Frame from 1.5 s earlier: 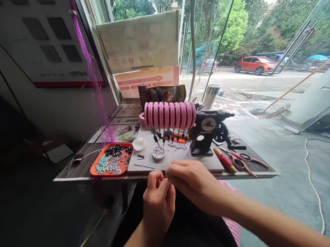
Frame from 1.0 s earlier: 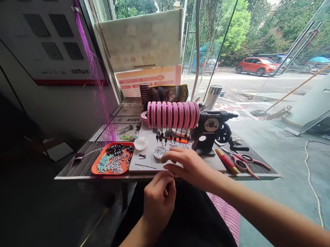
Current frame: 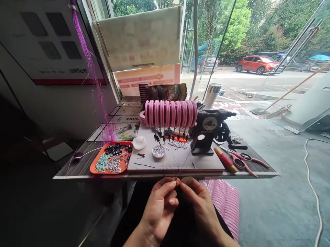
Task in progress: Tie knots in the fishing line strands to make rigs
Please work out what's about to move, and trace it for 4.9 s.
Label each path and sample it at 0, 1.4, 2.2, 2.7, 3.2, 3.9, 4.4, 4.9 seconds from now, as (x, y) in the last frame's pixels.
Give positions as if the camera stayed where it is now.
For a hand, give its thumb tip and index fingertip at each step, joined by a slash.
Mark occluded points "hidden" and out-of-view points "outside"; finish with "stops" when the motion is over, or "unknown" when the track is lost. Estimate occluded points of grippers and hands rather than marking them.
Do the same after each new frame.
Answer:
fishing line rig strand: (177, 180) (179, 180) (167, 173) (168, 174) (174, 178) (175, 180) (159, 171) (167, 173)
left hand: (177, 181)/(173, 179) (180, 182)/(176, 181) (177, 180)/(177, 188) (169, 180)/(176, 177) (175, 180)/(172, 179) (176, 180)/(175, 184) (166, 177)/(171, 179) (172, 178)/(174, 180)
right hand: (179, 185)/(179, 187) (183, 183)/(178, 191) (174, 179)/(171, 185) (163, 166)/(164, 173) (182, 176)/(178, 179) (178, 196)/(185, 210) (157, 168)/(160, 175) (164, 165)/(160, 169)

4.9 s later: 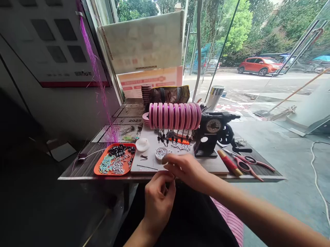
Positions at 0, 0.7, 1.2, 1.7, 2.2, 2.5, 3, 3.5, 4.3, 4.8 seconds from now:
fishing line rig strand: (172, 176) (180, 182) (175, 179) (168, 174) (171, 174) (179, 180) (182, 184) (188, 186) stops
left hand: (176, 181)/(178, 183) (182, 183)/(179, 182) (182, 183)/(180, 190) (169, 180)/(175, 179) (172, 179)/(178, 180) (179, 182)/(177, 181) (182, 182)/(180, 184) (186, 186)/(185, 191) (185, 192)/(185, 191) (187, 189)/(186, 190)
right hand: (168, 168)/(165, 171) (182, 186)/(182, 197) (179, 189)/(176, 195) (164, 167)/(165, 175) (166, 166)/(164, 170) (190, 181)/(188, 186) (184, 189)/(192, 200) (197, 197)/(207, 209) (195, 179)/(198, 189) (200, 180)/(201, 190)

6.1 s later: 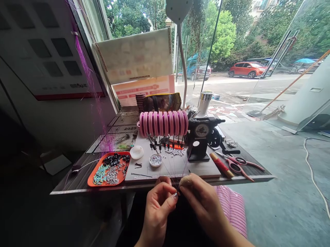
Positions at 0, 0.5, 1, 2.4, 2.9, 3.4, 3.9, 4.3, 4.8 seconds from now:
fishing line rig strand: (177, 192) (177, 192) (174, 191) (174, 193) (173, 193) (173, 192) (171, 189) (175, 191) (175, 192)
left hand: (176, 195)/(175, 196) (176, 194)/(175, 195) (175, 193)/(176, 196) (174, 198)/(174, 197) (172, 201)/(174, 197) (173, 202)/(175, 199) (176, 191)/(175, 199) (177, 195)/(171, 188) (177, 193)/(172, 189)
right hand: (182, 186)/(184, 195) (177, 185)/(179, 194) (176, 185)/(181, 195) (180, 187)/(180, 195) (174, 189)/(177, 196) (174, 190)/(177, 195) (174, 190)/(176, 195) (177, 199)/(176, 206) (176, 200)/(178, 209)

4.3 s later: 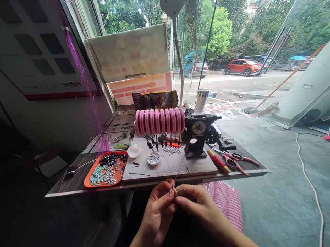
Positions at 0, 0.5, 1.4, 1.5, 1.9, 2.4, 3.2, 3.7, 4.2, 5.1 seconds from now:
fishing line rig strand: (173, 189) (173, 190) (175, 184) (174, 184) (174, 183) (155, 191) (154, 195) (158, 198) (157, 206) hidden
left hand: (175, 193)/(169, 187) (175, 191)/(170, 188) (175, 182)/(173, 187) (175, 183)/(172, 189) (175, 180)/(172, 188) (158, 195)/(153, 202) (150, 189)/(155, 194) (155, 193)/(158, 194) (150, 194)/(151, 195) unknown
right hand: (175, 197)/(174, 204) (174, 199)/(176, 207) (187, 177)/(189, 185) (187, 177)/(189, 185) (184, 178)/(188, 186) (165, 189)/(166, 199) (171, 192)/(169, 197) (163, 201)/(161, 204) (161, 219)/(154, 223) (180, 218)/(179, 219)

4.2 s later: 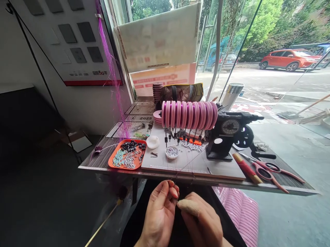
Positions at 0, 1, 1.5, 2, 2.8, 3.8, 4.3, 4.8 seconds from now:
long pliers with pink grips: (275, 173) (275, 173) (272, 167) (225, 197) (186, 197) (289, 168) (286, 171) (286, 171)
wooden spool of red thread: (246, 168) (246, 168) (246, 168) (246, 168) (246, 168) (246, 168) (244, 160) (164, 169)
fishing line rig strand: (177, 196) hidden hidden (156, 198) (158, 202) hidden hidden hidden
right hand: (182, 209)/(176, 211) (215, 215)/(208, 214) (272, 166)/(270, 168) (229, 203)/(218, 197) (178, 195)/(181, 205) (293, 171)/(287, 165) (258, 170)/(248, 163) (160, 177)/(155, 170)

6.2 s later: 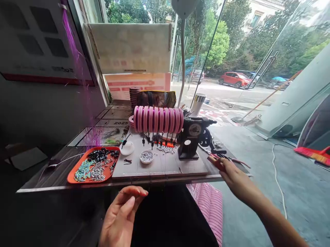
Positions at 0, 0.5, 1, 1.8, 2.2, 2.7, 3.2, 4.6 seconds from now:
pink-handled scissors: (218, 162) (222, 162) (204, 175) (156, 211) (153, 208) stops
wooden spool of red thread: (217, 163) (212, 170) stops
fishing line rig strand: (136, 195) (128, 206) (131, 213) (126, 212) (125, 211) (123, 211) stops
left hand: (133, 198)/(137, 194) (131, 201)/(128, 192) (133, 211)/(133, 218) (125, 222)/(129, 223) (124, 219)/(128, 219) (124, 214)/(125, 221) (124, 215)/(125, 224) (124, 213)/(122, 225)
right hand: (219, 169)/(213, 163) (224, 163)/(224, 166) unknown

